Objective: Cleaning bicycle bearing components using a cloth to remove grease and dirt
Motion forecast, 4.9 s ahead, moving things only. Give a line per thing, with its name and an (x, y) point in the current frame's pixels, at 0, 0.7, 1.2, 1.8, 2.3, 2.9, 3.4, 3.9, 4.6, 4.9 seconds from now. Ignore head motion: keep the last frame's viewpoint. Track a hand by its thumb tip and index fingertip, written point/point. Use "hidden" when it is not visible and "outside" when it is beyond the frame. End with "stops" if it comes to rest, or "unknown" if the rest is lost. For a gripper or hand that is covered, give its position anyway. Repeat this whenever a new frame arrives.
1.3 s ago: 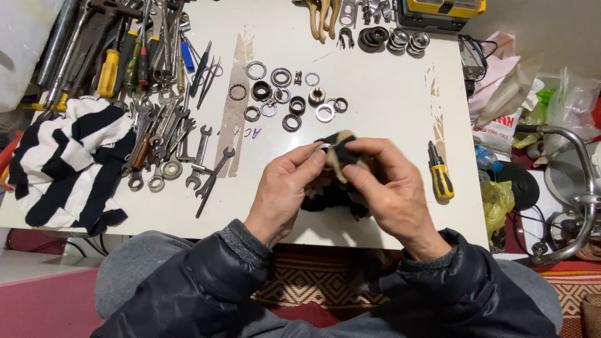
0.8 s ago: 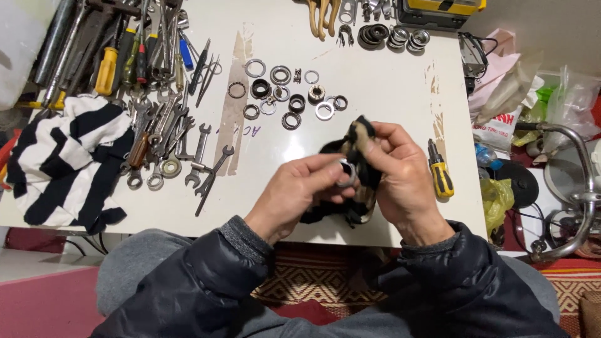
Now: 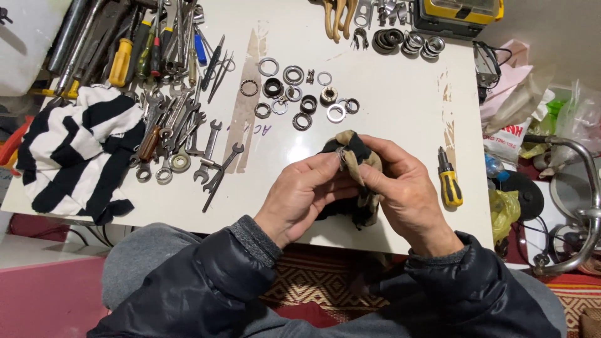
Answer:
black and beige cloth: (353, 178) (355, 190) (353, 193) (353, 191) (350, 187) (349, 193) (347, 191) (347, 191) (347, 192) (352, 196)
shiny metal bearing cup: (341, 159) hidden hidden hidden hidden hidden hidden hidden hidden (343, 178)
left hand: (338, 155)/(352, 159) (347, 165)/(347, 184) (348, 168)/(341, 181) (353, 172)/(345, 185) (342, 162)/(340, 179) (345, 172)/(336, 179) (345, 188)/(338, 188) (342, 181)/(338, 185) (343, 178)/(341, 181) (345, 182)/(344, 177)
right hand: (357, 164)/(355, 136) (358, 189)/(347, 165) (361, 186)/(344, 164) (354, 194)/(346, 175) (366, 184)/(351, 169) (352, 186)/(348, 167) (354, 200)/(351, 187) (345, 199)/(348, 183) (348, 195)/(352, 178) (348, 190)/(361, 179)

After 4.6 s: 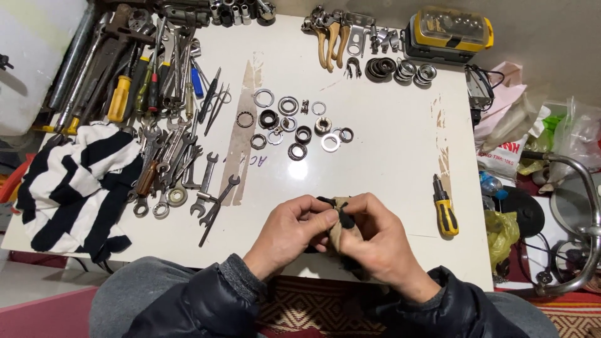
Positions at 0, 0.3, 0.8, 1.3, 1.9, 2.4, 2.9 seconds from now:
black and beige cloth: (341, 230) (345, 234) (349, 237) (353, 240) (352, 231) (351, 234) (355, 230)
shiny metal bearing cup: hidden (337, 216) (339, 214) (339, 220) (331, 204) (329, 209) (335, 207)
left hand: (336, 217)/(335, 218) (338, 221)/(338, 214) (341, 222)/(344, 206) (347, 225)/(346, 202) (341, 217)/(332, 183) (342, 222)/(335, 192) (341, 225)/(338, 191)
right hand: (341, 233)/(345, 216) (342, 228)/(354, 217) (341, 225)/(352, 213) (354, 223)/(359, 214) (351, 203)/(346, 190) (344, 205)/(348, 196) (353, 202)/(361, 193)

